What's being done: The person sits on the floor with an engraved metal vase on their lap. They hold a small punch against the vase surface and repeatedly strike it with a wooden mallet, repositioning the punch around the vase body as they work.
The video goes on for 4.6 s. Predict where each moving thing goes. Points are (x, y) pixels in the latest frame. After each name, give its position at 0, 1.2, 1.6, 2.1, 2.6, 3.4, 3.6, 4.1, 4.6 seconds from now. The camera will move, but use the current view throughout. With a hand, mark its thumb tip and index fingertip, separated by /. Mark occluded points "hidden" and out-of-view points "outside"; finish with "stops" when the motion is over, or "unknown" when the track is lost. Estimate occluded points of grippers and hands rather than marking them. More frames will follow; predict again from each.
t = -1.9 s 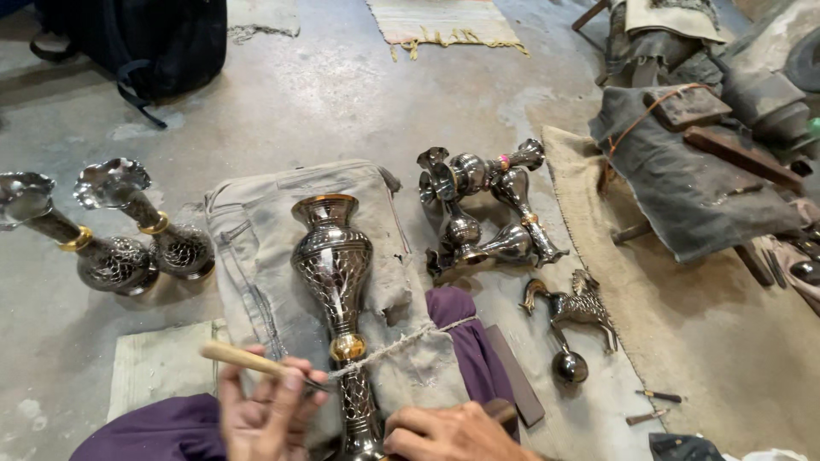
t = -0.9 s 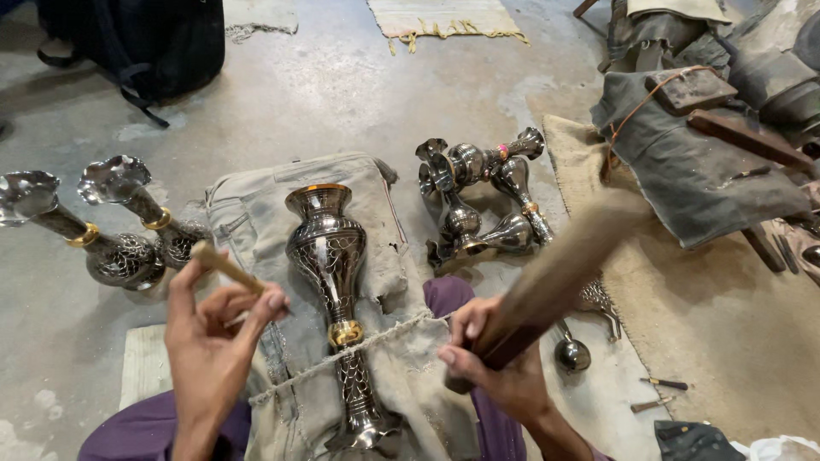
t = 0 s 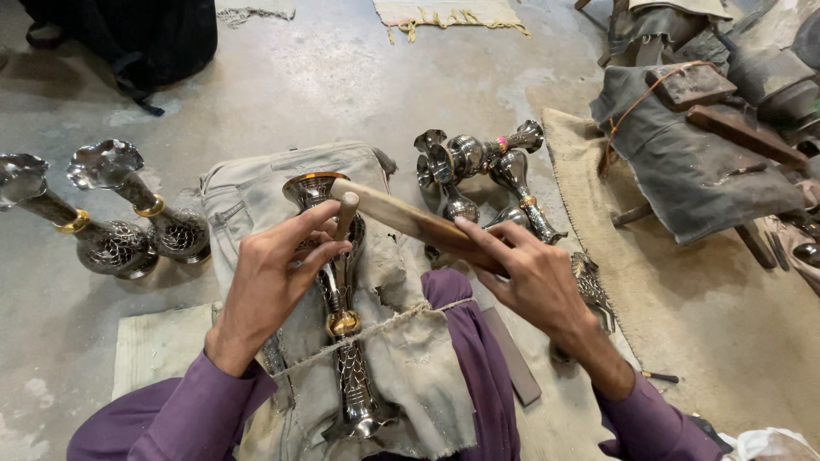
small wooden-handled engraving punch: (345, 223) (339, 227) (345, 223) (349, 222) (357, 226) (357, 248) (356, 249) (297, 237) (362, 238)
long flat wooden mallet: (442, 234) (406, 167) (406, 162) (420, 143) (429, 147) (438, 212) (450, 190) (479, 204) (474, 230)
left hand: (342, 247)/(336, 200) (335, 250)/(326, 205) (342, 251)/(334, 208) (347, 252)/(340, 207) (351, 256)/(347, 211) (347, 271)/(349, 225) (346, 277)/(348, 231) (314, 254)/(303, 217) (350, 258)/(361, 216)
right hand: (470, 271)/(464, 219) (480, 225)/(456, 155) (474, 212)/(457, 139) (475, 219)/(461, 142) (481, 226)/(460, 147) (503, 241)/(468, 185) (494, 239)/(475, 173) (482, 270)/(488, 235) (446, 320)/(453, 297)

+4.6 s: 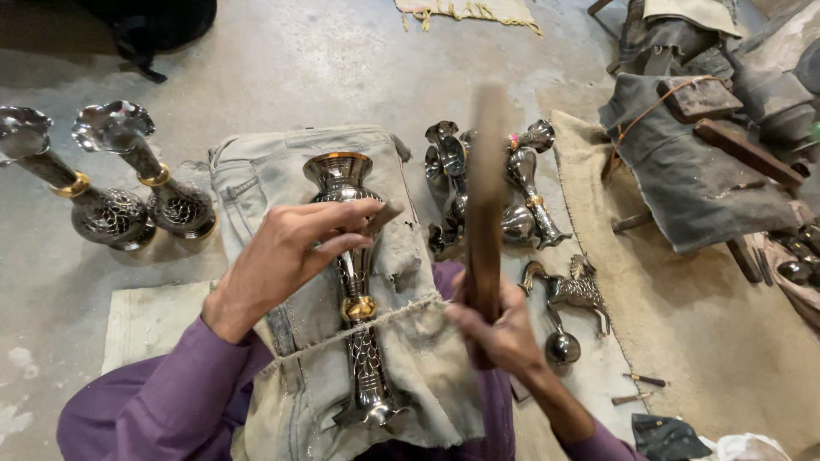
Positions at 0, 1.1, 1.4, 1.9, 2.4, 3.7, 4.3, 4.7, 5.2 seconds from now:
small wooden-handled engraving punch: (377, 223) (361, 217) (340, 217) (330, 216) (370, 217) (406, 252) (393, 239) (380, 233) (346, 222)
long flat wooden mallet: (484, 224) (444, 129) (371, 125) (355, 146) (429, 179) (516, 254) (480, 223) (479, 218) (424, 162)
left hand: (363, 242)/(378, 200) (349, 238)/(351, 191) (338, 238)/(328, 196) (342, 237)/(322, 196) (364, 240)/(364, 194) (375, 258)/(414, 238) (367, 259)/(396, 233) (358, 256)/(374, 216) (343, 246)/(340, 197)
right hand: (451, 312)/(458, 290) (500, 234)/(510, 190) (479, 213)/(476, 163) (463, 208)/(462, 161) (489, 244)/(488, 203) (492, 290)/(511, 270) (501, 282)/(521, 253) (512, 265)/(528, 234) (516, 190)/(495, 139)

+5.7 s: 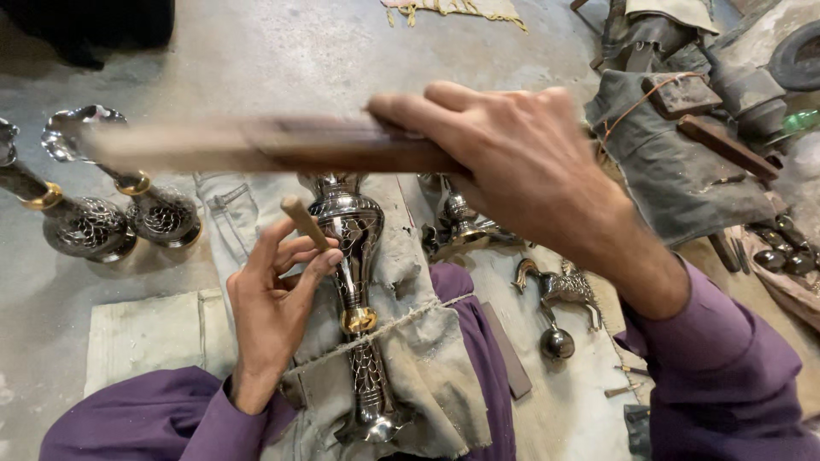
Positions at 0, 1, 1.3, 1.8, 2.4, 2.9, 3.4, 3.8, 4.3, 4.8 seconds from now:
small wooden-handled engraving punch: (310, 227) (289, 344) (290, 341) (318, 227) (379, 220) (389, 225) (397, 239) (402, 267) (403, 282) (372, 241)
long flat wooden mallet: (320, 146) (316, 422) (338, 401) (582, 265) (472, 196) (466, 213) (502, 222) (484, 269) (553, 319) (565, 184)
left hand: (331, 252)/(306, 214) (326, 359)/(288, 338) (328, 358)/(290, 330) (331, 256)/(313, 211) (368, 252)/(376, 204) (376, 252)/(385, 209) (372, 269)/(396, 226) (376, 278)/(413, 250) (371, 284)/(408, 266) (358, 269)/(367, 222)
right hand: (439, 154)/(384, 111) (409, 439)/(400, 386) (416, 431)/(412, 388) (458, 344)/(483, 323) (482, 272)/(504, 219) (499, 270)/(507, 209) (504, 283)/(522, 229) (497, 302)/(515, 272) (506, 300)/(526, 278) (523, 260)/(544, 220)

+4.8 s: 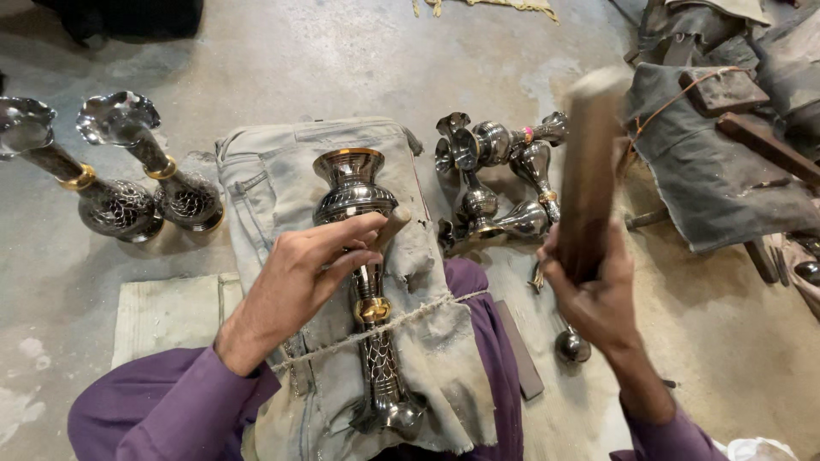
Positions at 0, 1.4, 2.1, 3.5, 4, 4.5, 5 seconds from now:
small wooden-handled engraving punch: (386, 233) (308, 227) (394, 226) (321, 224) (355, 217) (365, 209) (358, 214)
long flat wooden mallet: (588, 182) (361, 101) (477, 203) (526, 271) (535, 257) (459, 195) (457, 176)
left hand: (370, 260)/(381, 213) (342, 253)/(310, 219) (379, 260)/(386, 210) (330, 246)/(334, 210) (367, 242)/(351, 197) (363, 238)/(357, 190) (360, 238)/(351, 195)
right hand: (539, 259)/(564, 219) (466, 143)/(405, 90) (507, 241)/(499, 182) (506, 300)/(520, 269) (444, 323)/(455, 298) (505, 238)/(494, 176) (499, 193)/(476, 134)

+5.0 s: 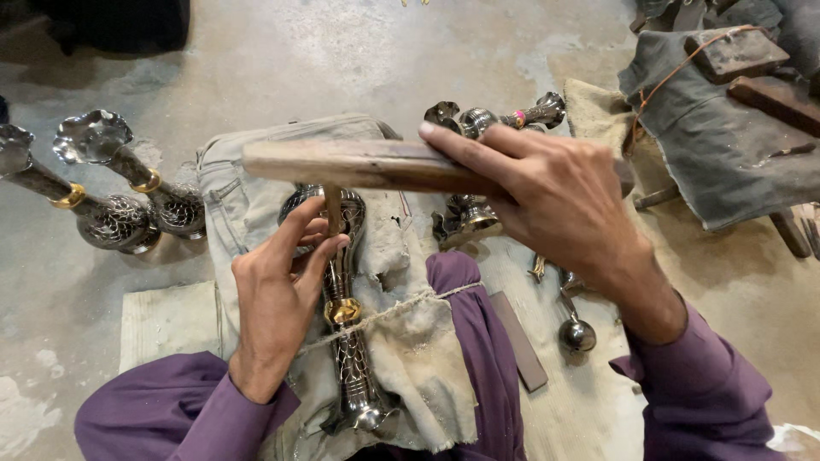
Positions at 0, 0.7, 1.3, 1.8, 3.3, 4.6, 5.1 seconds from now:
small wooden-handled engraving punch: (333, 214) (320, 224) (344, 214) (363, 210) (330, 220) (358, 211) (373, 213)
long flat wooden mallet: (429, 169) (426, 174) (453, 191) (445, 158) (484, 210) (442, 177) (492, 157)
left hand: (337, 238)/(324, 196) (337, 243)/(309, 207) (347, 240)/(332, 197) (356, 239)/(353, 195) (343, 248)/(322, 211) (353, 246)/(349, 202) (363, 247)/(365, 198)
right hand: (476, 182)/(442, 124) (465, 179)/(430, 120) (488, 204)/(453, 156) (493, 210)/(481, 142) (483, 266)/(498, 212) (487, 197)/(467, 141) (509, 226)/(510, 172)

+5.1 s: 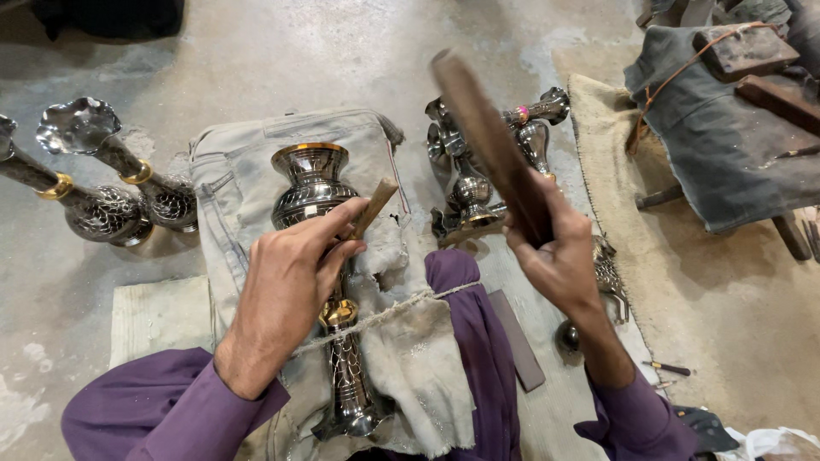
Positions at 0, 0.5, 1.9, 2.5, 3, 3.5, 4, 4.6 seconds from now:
small wooden-handled engraving punch: (370, 210) (383, 219) (354, 206) (349, 203) (334, 211) (322, 218) (340, 214) (348, 217)
long flat wooden mallet: (495, 154) (484, 204) (470, 151) (429, 164) (426, 168) (399, 115) (465, 167) (476, 171)
left hand: (360, 245)/(363, 195) (371, 245)/(381, 205) (345, 240)/(341, 190) (346, 241)/(337, 195) (339, 244)/(321, 202) (339, 249)/(310, 210) (339, 245)/(328, 204) (338, 249)/(337, 199)
right hand: (510, 225)/(513, 170) (500, 256)/(500, 210) (504, 217)/(499, 148) (494, 192)/(462, 127) (489, 179)/(445, 123) (473, 163)/(439, 103) (495, 184)/(465, 128) (520, 206)/(484, 130)

